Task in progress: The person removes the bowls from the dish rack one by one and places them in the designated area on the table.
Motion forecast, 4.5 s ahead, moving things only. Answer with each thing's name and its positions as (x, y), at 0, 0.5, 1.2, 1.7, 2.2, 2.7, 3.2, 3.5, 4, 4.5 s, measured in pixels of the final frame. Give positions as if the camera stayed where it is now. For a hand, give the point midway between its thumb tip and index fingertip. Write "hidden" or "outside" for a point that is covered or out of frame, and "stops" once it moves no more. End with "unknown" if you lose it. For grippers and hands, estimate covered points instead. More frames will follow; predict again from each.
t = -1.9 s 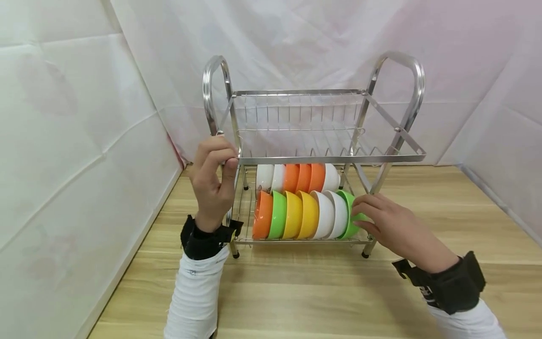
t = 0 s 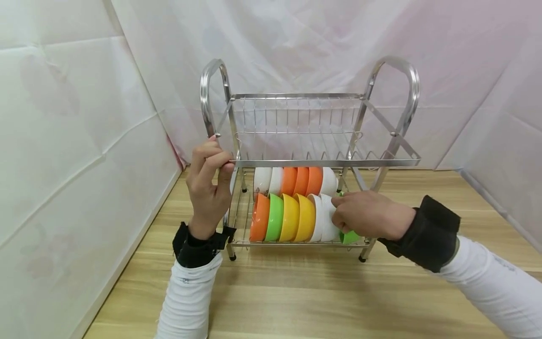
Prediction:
green bowl: (349, 220) (350, 221) (356, 223) (361, 224) (353, 237) (352, 248) (348, 261) (354, 259) (416, 228) (413, 209)
right hand: (349, 230) (352, 235) (355, 238) (361, 245) (372, 261) (387, 274) (384, 286) (391, 283) (458, 254) (443, 229)

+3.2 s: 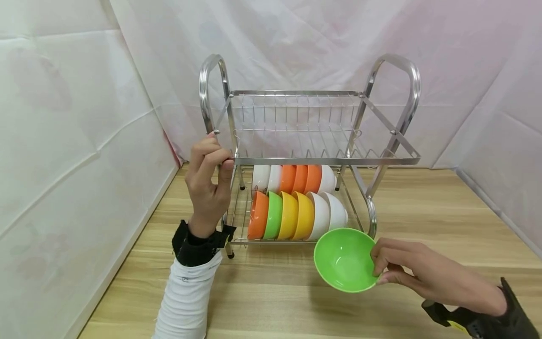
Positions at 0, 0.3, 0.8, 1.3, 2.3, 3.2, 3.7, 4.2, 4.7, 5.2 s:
green bowl: (347, 260) (353, 257) (415, 226) (411, 208) (380, 216) (378, 217) (380, 208) stops
right hand: (382, 285) (389, 282) (456, 253) (441, 228) (403, 234) (399, 234) (376, 232) (329, 221) (319, 226) (329, 231)

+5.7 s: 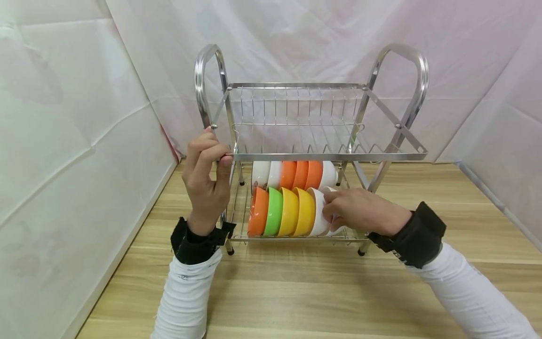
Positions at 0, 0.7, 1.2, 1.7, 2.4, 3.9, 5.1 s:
white bowl: (335, 212) (344, 209) (351, 208) (364, 208) (391, 211) (410, 194) (386, 209)
right hand: (334, 230) (346, 229) (357, 233) (379, 238) (418, 247) (432, 216) (407, 223)

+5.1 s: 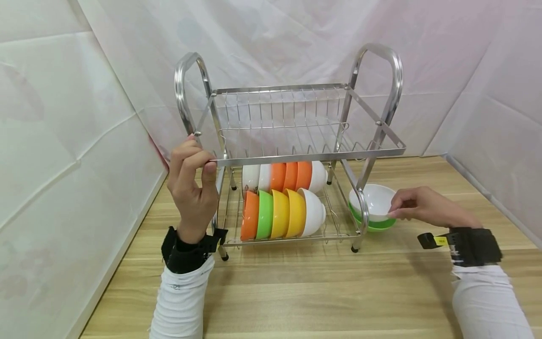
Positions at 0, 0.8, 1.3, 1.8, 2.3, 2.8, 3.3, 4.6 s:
right hand: (394, 216) (387, 222) (389, 225) (391, 214) (390, 222) (346, 229) (313, 224) (309, 227)

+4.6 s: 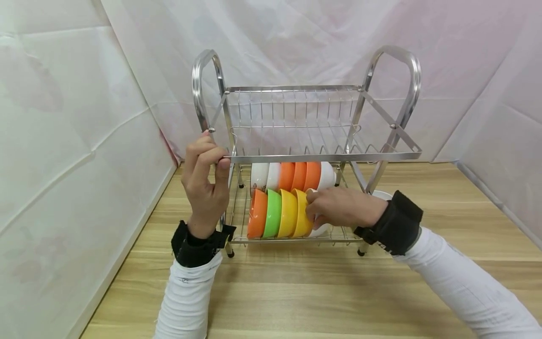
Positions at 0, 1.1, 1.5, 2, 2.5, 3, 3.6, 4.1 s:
white bowl: (319, 213) (332, 209) (338, 206) (344, 210) (346, 217) (352, 223) (370, 222) (410, 213)
right hand: (316, 228) (335, 225) (343, 226) (355, 231) (369, 242) (382, 252) (403, 254) (442, 247)

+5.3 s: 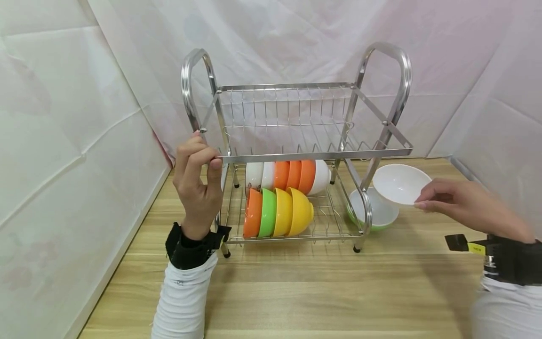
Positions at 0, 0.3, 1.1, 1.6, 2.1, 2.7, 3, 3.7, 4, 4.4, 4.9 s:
white bowl: (402, 185) (392, 190) (377, 198) (374, 201) (373, 205) (373, 203) (374, 203) stops
right hand: (423, 208) (410, 211) (398, 214) (395, 217) (395, 219) (391, 221) (392, 221) (395, 209) (354, 224) (306, 224) (294, 225)

